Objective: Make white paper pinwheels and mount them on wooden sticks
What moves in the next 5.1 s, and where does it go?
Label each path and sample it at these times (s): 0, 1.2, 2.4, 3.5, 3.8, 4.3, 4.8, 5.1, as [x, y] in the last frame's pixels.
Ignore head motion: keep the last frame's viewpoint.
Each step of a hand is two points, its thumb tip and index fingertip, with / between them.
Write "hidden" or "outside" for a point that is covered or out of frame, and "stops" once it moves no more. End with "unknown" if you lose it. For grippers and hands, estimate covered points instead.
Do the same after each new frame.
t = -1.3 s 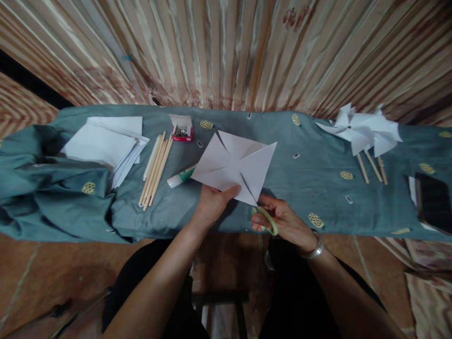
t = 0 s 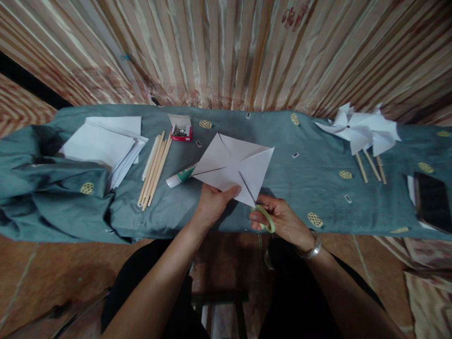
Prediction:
white paper square with diagonal slits: [234, 167] [249, 176] [247, 180] [245, 177] stops
green-handled scissors: [257, 207] [312, 182] [315, 185] stops
green and white glue stick: [184, 175] [184, 175] [184, 171] [273, 169] [271, 164] [264, 165] [261, 164] [256, 166]
white glue stick cap: [172, 182] [172, 182] hidden [199, 172] stops
left hand: [241, 186]/[233, 175] [258, 193]/[251, 182] [180, 179]/[180, 171] [202, 174]/[203, 163] [226, 184]/[234, 171] [252, 208]/[254, 187] stops
right hand: [246, 220]/[250, 215] [315, 194]/[323, 185] [281, 188]/[277, 182] [268, 170]/[265, 174] [262, 168]/[264, 171] [253, 171]/[259, 172] [249, 171]/[256, 174] [246, 174]/[253, 175]

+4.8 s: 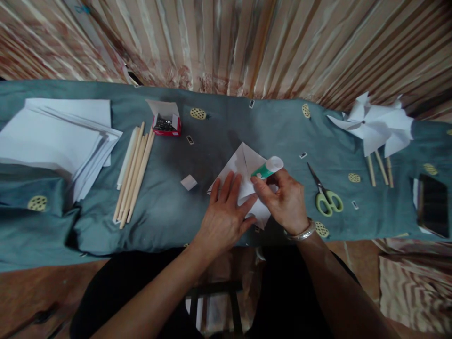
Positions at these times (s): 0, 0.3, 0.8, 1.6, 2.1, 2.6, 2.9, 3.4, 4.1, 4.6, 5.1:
green and white glue stick: [267, 169] [261, 173] [260, 179] [267, 181] [270, 177] [269, 173] [266, 171] [291, 168] [285, 187] [256, 206] [256, 206]
white glue stick cap: [189, 183] [189, 183] [189, 183] [189, 183] [189, 183] [189, 183] [189, 183] [189, 183] [193, 190] [222, 213] [225, 216]
left hand: [254, 220]/[256, 197] [254, 219]/[256, 196] [254, 219]/[255, 197] [253, 219]/[255, 197] [253, 219]/[256, 196] [252, 219]/[256, 197] [253, 219]/[256, 197] [253, 218]/[256, 195] [201, 193]/[198, 179] [229, 216]/[225, 198] [228, 215]/[227, 198]
right hand: [253, 179]/[261, 181] [249, 182]/[257, 183] [248, 188]/[256, 188] [256, 191]/[261, 189] [259, 187]/[264, 187] [257, 182]/[263, 181] [254, 181]/[260, 179] [285, 169]/[280, 175] [289, 179]/[273, 181] [264, 206]/[262, 199] [260, 207]/[259, 202]

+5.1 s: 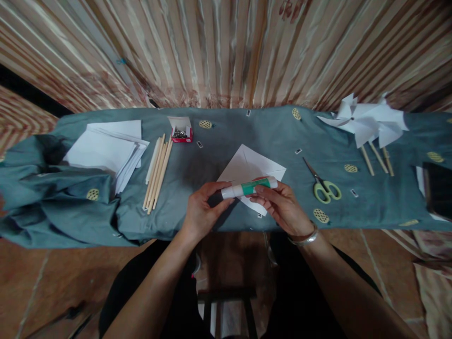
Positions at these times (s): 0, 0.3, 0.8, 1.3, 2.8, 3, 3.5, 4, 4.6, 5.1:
green and white glue stick: [252, 187] [251, 188] [225, 186] [198, 171] stops
white glue stick cap: [227, 193] [228, 195] [207, 192] hidden [182, 180] stops
left hand: [232, 199]/[231, 186] [234, 200]/[233, 187] [220, 193]/[217, 182] [212, 192]/[209, 173] [248, 194]/[252, 190] [248, 192]/[251, 191] [247, 190]/[251, 189] [247, 190]/[250, 189] [247, 190]/[250, 188] [250, 195]/[250, 189]
right hand: [255, 187]/[256, 186] [255, 188]/[254, 187] [253, 189]/[249, 184] [273, 196]/[262, 186] [257, 186]/[256, 188] [256, 185]/[255, 187] [257, 184]/[256, 185] [259, 184]/[255, 184] [261, 185]/[250, 177] [258, 187]/[245, 178]

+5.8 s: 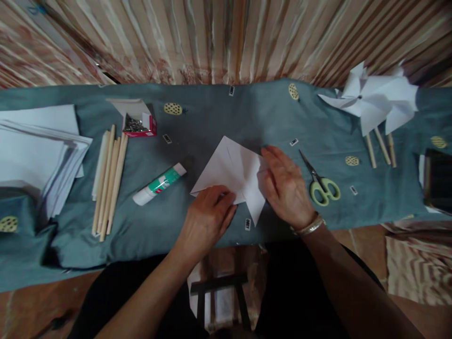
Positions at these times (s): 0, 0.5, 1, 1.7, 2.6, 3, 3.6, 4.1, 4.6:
white paper square with diagonal slits: [235, 176] [237, 177] [240, 184] [243, 194] [240, 190] stops
left hand: [233, 206]/[235, 199] [218, 200]/[226, 193] [242, 223]/[247, 212] [242, 232]/[242, 228] [247, 236]/[255, 225] [248, 232]/[257, 226] [247, 232]/[254, 223] stops
right hand: [266, 174]/[258, 153] [269, 175]/[267, 165] [272, 198]/[272, 187] [273, 222]/[267, 214] [250, 205]/[249, 205] [255, 205]/[253, 206] [252, 203]/[252, 207] stops

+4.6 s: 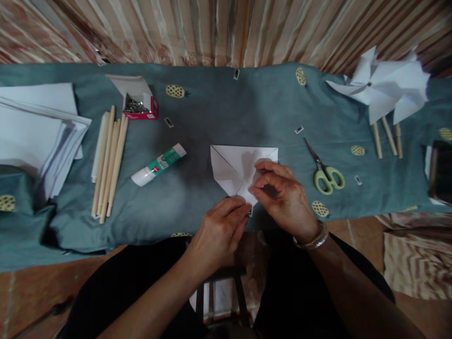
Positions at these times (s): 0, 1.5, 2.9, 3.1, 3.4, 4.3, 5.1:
right hand: [253, 187]/[253, 190] [250, 198]/[239, 185] [258, 199]/[259, 201] [257, 197]/[257, 200] [255, 195]/[256, 197] stops

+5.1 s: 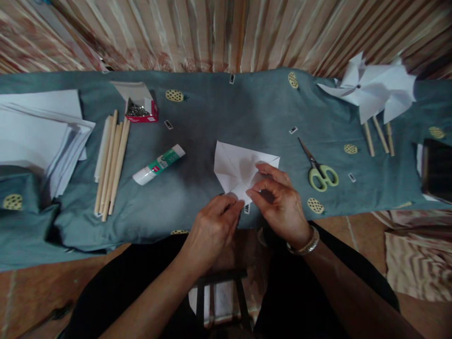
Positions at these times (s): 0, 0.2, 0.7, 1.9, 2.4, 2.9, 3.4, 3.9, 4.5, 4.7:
white paper square with diagonal slits: [242, 172] [242, 172] [240, 172] [241, 173] [240, 171] [245, 179] [248, 181] [248, 184] [250, 195] [250, 194]
left hand: [240, 212]/[246, 204] [241, 212]/[246, 204] [240, 212]/[245, 205] [241, 212]/[246, 204] [240, 210]/[245, 206] [239, 211]/[245, 204] [234, 209]/[242, 203] [224, 204]/[236, 199] [229, 202]/[234, 198] [229, 202]/[235, 198]
right hand: [250, 190]/[251, 194] [250, 191]/[251, 194] [251, 192]/[241, 182] [246, 198]/[232, 181] [243, 195]/[224, 182] [267, 169]/[256, 151] [271, 159]/[263, 150] [271, 173]/[266, 164] [286, 195]/[277, 179] [289, 209]/[273, 198]

